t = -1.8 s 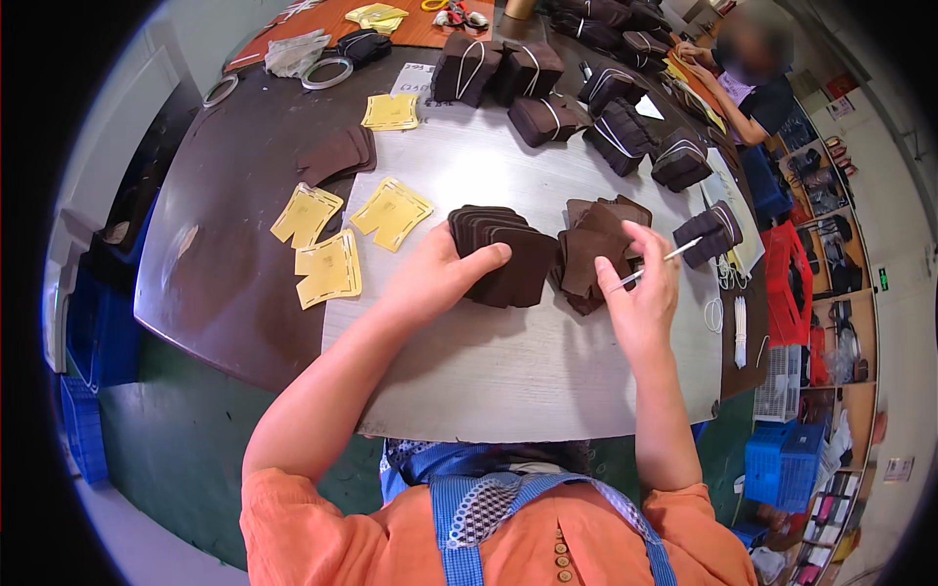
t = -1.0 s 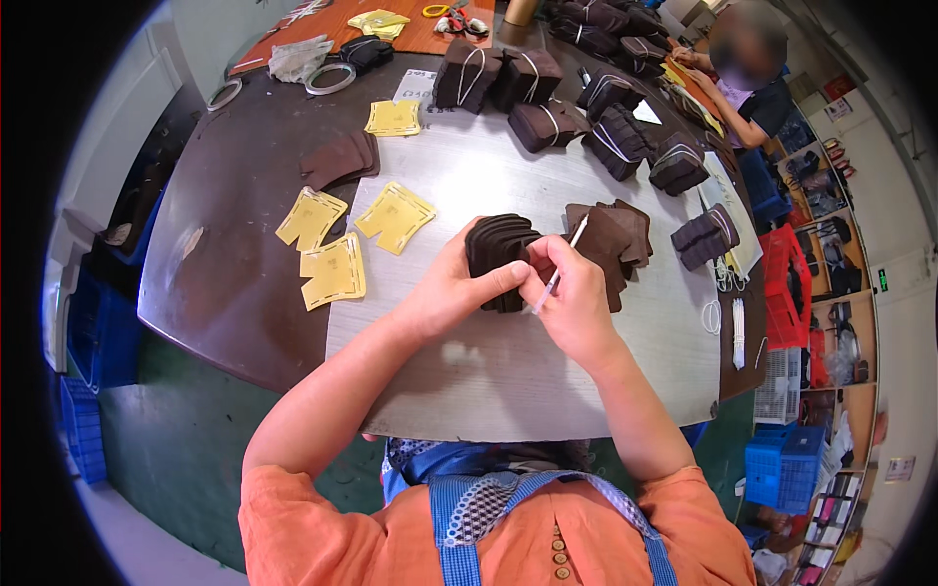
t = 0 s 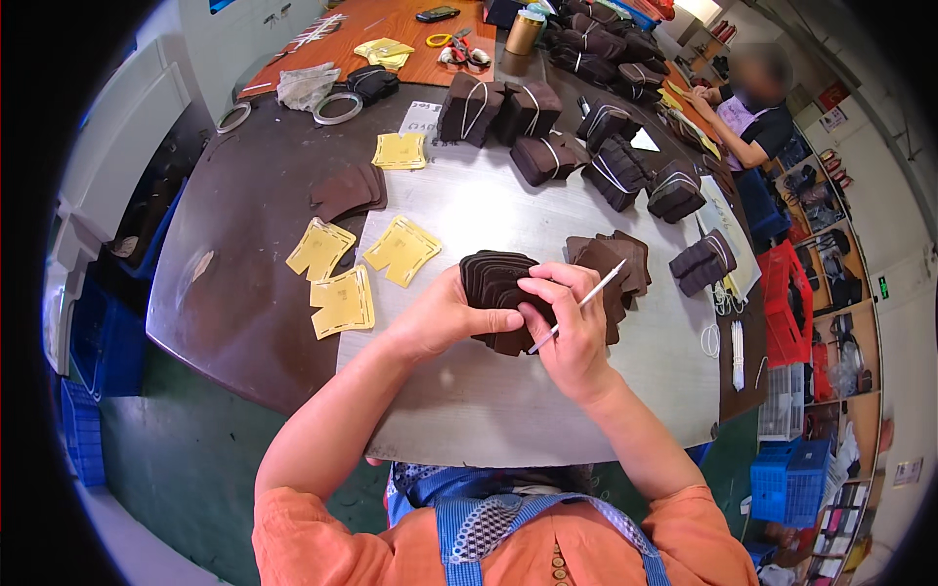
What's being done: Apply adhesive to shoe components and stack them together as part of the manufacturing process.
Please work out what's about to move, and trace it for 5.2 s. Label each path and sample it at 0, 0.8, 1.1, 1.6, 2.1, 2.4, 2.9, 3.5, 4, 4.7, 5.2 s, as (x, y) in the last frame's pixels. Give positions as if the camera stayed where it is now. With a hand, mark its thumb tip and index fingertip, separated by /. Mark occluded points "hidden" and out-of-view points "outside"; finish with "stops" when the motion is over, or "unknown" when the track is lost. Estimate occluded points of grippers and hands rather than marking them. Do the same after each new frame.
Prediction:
white marking pen: (579, 305) (571, 280) (558, 303) (549, 312) (619, 339) (642, 347) (670, 263) (646, 313) (620, 362) (595, 392) (612, 390)
stack of brown leather pieces: (503, 296) (497, 279) (492, 287) (495, 295) (449, 274) (569, 349) (563, 319) (533, 283) stops
loose pile of brown leather pieces: (611, 271) (611, 271) (611, 271) (611, 271) (611, 271) (611, 271) (595, 258) (562, 223) stops
yellow slotted template: (402, 251) (402, 251) (402, 251) (402, 251) (402, 251) (402, 251) (402, 251) (402, 251) (406, 240) (541, 394) (642, 381)
brown notched leather piece: hidden hidden hidden hidden hidden hidden hidden (542, 314) (542, 314) (542, 314) (566, 361)
left hand: (524, 317)/(530, 276) (509, 286)/(501, 254) (509, 298)/(496, 265) (506, 296)/(497, 280) (435, 253)/(441, 236) (554, 337)/(559, 303) (564, 382)/(592, 315) (448, 299)/(459, 264) (404, 269)/(381, 224) (498, 400)/(504, 369) (537, 450)/(562, 395)
right hand: (528, 309)/(526, 279) (493, 312)/(527, 273) (503, 309)/(521, 277) (507, 310)/(511, 291) (582, 338)/(600, 314) (603, 342)/(621, 319) (646, 246)/(660, 231) (640, 242)/(632, 234) (599, 350)/(584, 349) (562, 391)/(561, 392) (670, 375)/(661, 372)

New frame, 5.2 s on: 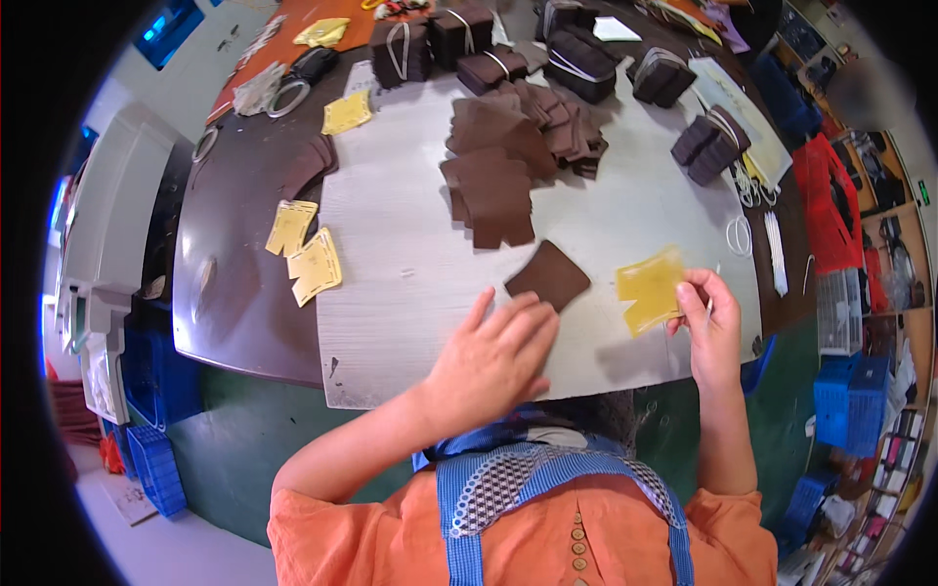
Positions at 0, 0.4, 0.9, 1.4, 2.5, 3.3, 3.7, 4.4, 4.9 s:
white marking pen: (614, 305) (634, 302) (658, 282) (642, 284) (589, 270) (636, 334) (639, 308) (612, 330) (618, 274)
yellow slotted template: (651, 290) (561, 299) (566, 296) (566, 295) (552, 294) (564, 301) (583, 300) (554, 304) (554, 302)
brown notched leather piece: (548, 277) (553, 278) (554, 276) hidden hidden hidden hidden (655, 266) (655, 266)
brown notched leather piece: (495, 205) (495, 205) (495, 205) (495, 205) (495, 205) (495, 205) (495, 205) (546, 280) hidden
left hand: (540, 382)/(555, 317) (559, 366)/(581, 332) (555, 370)/(579, 329) (548, 367)/(578, 329) (556, 363)/(575, 332) (552, 349)/(556, 322) (539, 335)/(551, 291) (534, 371)/(563, 340) (531, 367)/(562, 336)
right hand: (686, 281)/(676, 278) (589, 306)/(598, 298) (672, 266)/(630, 235) (650, 263)/(624, 242) (561, 278)/(566, 278) (592, 328)/(593, 325) (613, 295)/(624, 289) (584, 313)/(593, 303) (580, 272)/(580, 275)

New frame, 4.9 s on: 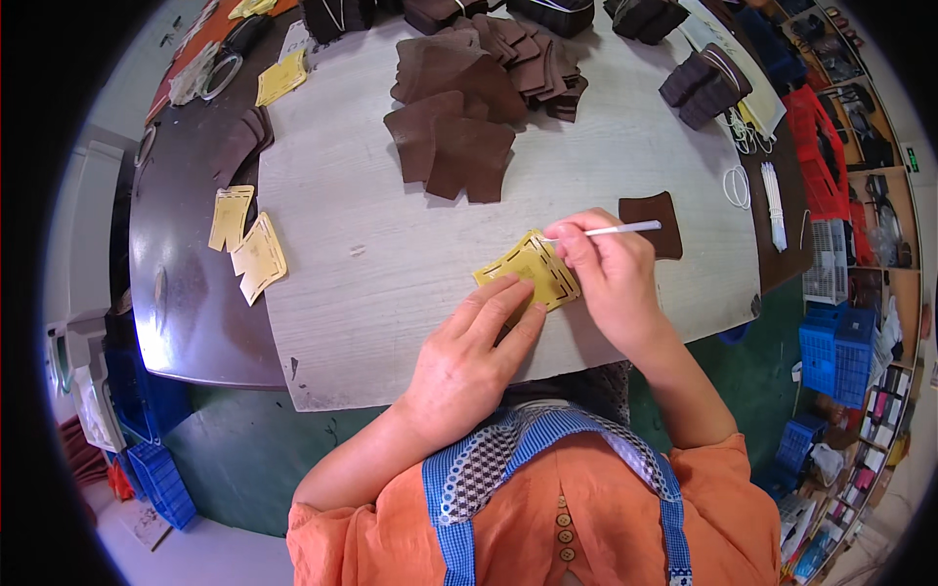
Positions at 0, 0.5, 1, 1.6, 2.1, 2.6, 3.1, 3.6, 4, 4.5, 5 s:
white marking pen: (604, 231) (565, 253) (592, 335) (616, 279) (632, 282) (686, 268) (619, 295) (656, 244) (636, 281) (566, 232) (599, 335)
yellow slotted template: (531, 272) (508, 265) (530, 274) (528, 274) (528, 273) (625, 229) (543, 271) (533, 269) (532, 269) (524, 269) (535, 271)
brown notched leather piece: hidden hidden hidden hidden hidden (608, 266) (659, 226) stops
brown notched leather piece: (469, 160) (469, 160) (469, 160) (469, 160) (469, 160) (469, 160) (513, 256) hidden hidden hidden hidden
left hand: (509, 345)/(542, 308) (510, 341)/(539, 309) (513, 336)/(529, 303) (512, 333)/(529, 300) (514, 332)/(531, 302) (489, 277)/(503, 211) (542, 354)/(560, 316) (524, 345)/(556, 303) (526, 344)/(557, 302) (528, 339)/(543, 307) (524, 336)/(543, 297)
right hand: (559, 232)/(559, 234) (525, 256)/(529, 261) (561, 317)/(565, 316) (576, 274)/(579, 274) (589, 282)/(585, 273) (652, 238)/(658, 238) (579, 272)/(583, 263) (606, 226)/(590, 216) (591, 271)/(593, 275) (536, 236)/(540, 234) (564, 315)/(569, 317)

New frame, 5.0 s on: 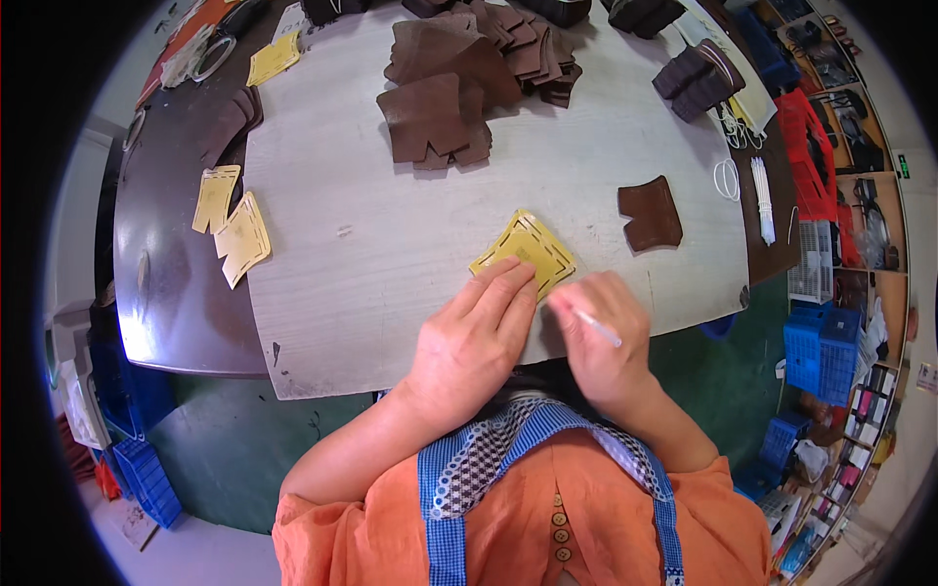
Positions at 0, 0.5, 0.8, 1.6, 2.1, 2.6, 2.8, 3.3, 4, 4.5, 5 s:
white marking pen: (591, 321) (593, 270) (727, 253) (616, 264) (638, 246) (598, 231) (633, 251) (577, 208) (626, 291) (704, 250) (664, 276)
yellow slotted template: (526, 255) (531, 253) (675, 216) (534, 256) (527, 250) (524, 250) (525, 252) (520, 251) (528, 257) (664, 206) (572, 264)
brown notched leather piece: hidden hidden (643, 234) (659, 210) (659, 210) (659, 210) (659, 210) (659, 210) (659, 210) (659, 210) hidden
brown notched leather piece: (424, 117) (424, 117) (436, 129) hidden hidden hidden hidden hidden hidden (626, 227) (660, 207)
brown notched leather piece: hidden hidden hidden (510, 216) (510, 216) (510, 216) (510, 216) (510, 216) (510, 216) (515, 230) (518, 249)
left hand: (513, 321)/(534, 281) (518, 319)/(527, 290) (464, 251)/(468, 167) (531, 332)/(559, 291) (529, 328)/(547, 283) (529, 327)/(546, 284) (526, 325)/(544, 287) (529, 323)/(540, 292) (518, 314)/(531, 302) (517, 328)/(538, 288) (526, 356)/(543, 323)
right hand: (555, 301)/(560, 302) (557, 261)/(574, 245) (704, 222)/(708, 220) (575, 242)/(591, 213) (582, 233)/(575, 229) (555, 226)/(552, 231) (586, 251)/(585, 259) (535, 214)/(538, 217) (583, 268)/(580, 236) (692, 213)/(692, 215) (614, 249)/(616, 246)

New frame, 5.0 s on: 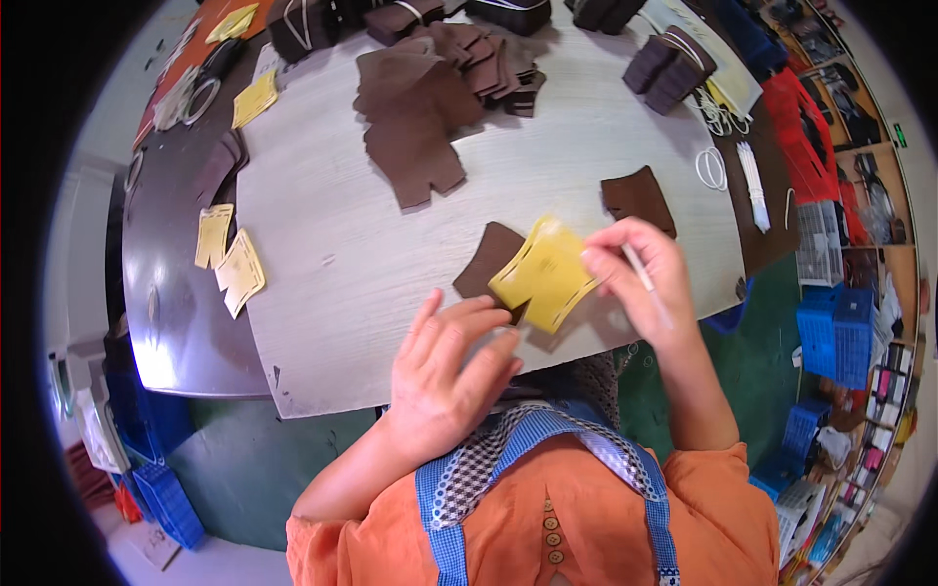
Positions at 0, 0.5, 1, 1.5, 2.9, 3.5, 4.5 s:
white marking pen: (642, 275) (579, 270) (593, 212) (591, 237) (696, 242) (578, 283) (595, 242)
yellow slotted template: (547, 272) (501, 263) (502, 262) (498, 262) (631, 203) (502, 266) (498, 267)
brown notched leather piece: (491, 264) hidden hidden hidden (637, 243) (632, 203) (632, 203)
brown notched leather piece: hidden (416, 169) (416, 169) (416, 169) (414, 158) (481, 242) hidden
left hand: (508, 367)/(518, 334) (509, 336)/(523, 298) (503, 335)/(524, 294) (505, 335)/(516, 303) (463, 276)/(456, 203) (517, 345)/(531, 306) (507, 338)/(522, 303)
right hand: (587, 254)/(590, 250) (537, 258)/(546, 247) (539, 215)/(530, 213) (534, 245)/(536, 255) (663, 216)/(670, 215) (540, 264)/(550, 253) (552, 246)/(553, 257)

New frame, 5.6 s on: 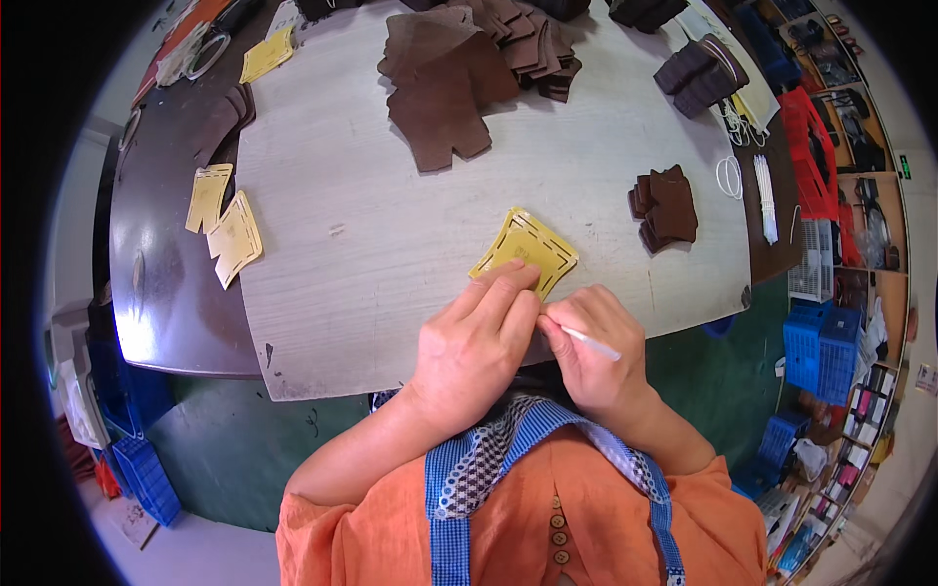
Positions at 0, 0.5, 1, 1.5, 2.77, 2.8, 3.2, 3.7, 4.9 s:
white marking pen: (583, 338) (609, 252) (659, 281) (597, 272) (577, 223) (582, 229) (580, 326) (598, 269) (597, 268)
yellow slotted template: (526, 253) (541, 251) (574, 266) (524, 256) (519, 255) (519, 256) (530, 258) (535, 254) (526, 250)
brown notched leather piece: (443, 129) (443, 129) (515, 252) hidden hidden hidden hidden hidden (678, 206)
left hand: (523, 318)/(532, 294) (518, 310)/(524, 282) (513, 359)/(530, 302) (525, 338)/(556, 294) (526, 333)/(542, 301) (526, 332)/(542, 299) (517, 319)/(534, 287) (523, 318)/(529, 297) (530, 331)/(560, 289)
right hand: (539, 323)/(549, 319) (572, 250)/(586, 236) (620, 257)/(619, 251) (564, 256)/(576, 248) (545, 225)/(548, 226) (550, 228)/(553, 228) (553, 307)/(561, 307) (562, 263)/(577, 246) (566, 252)/(576, 235)

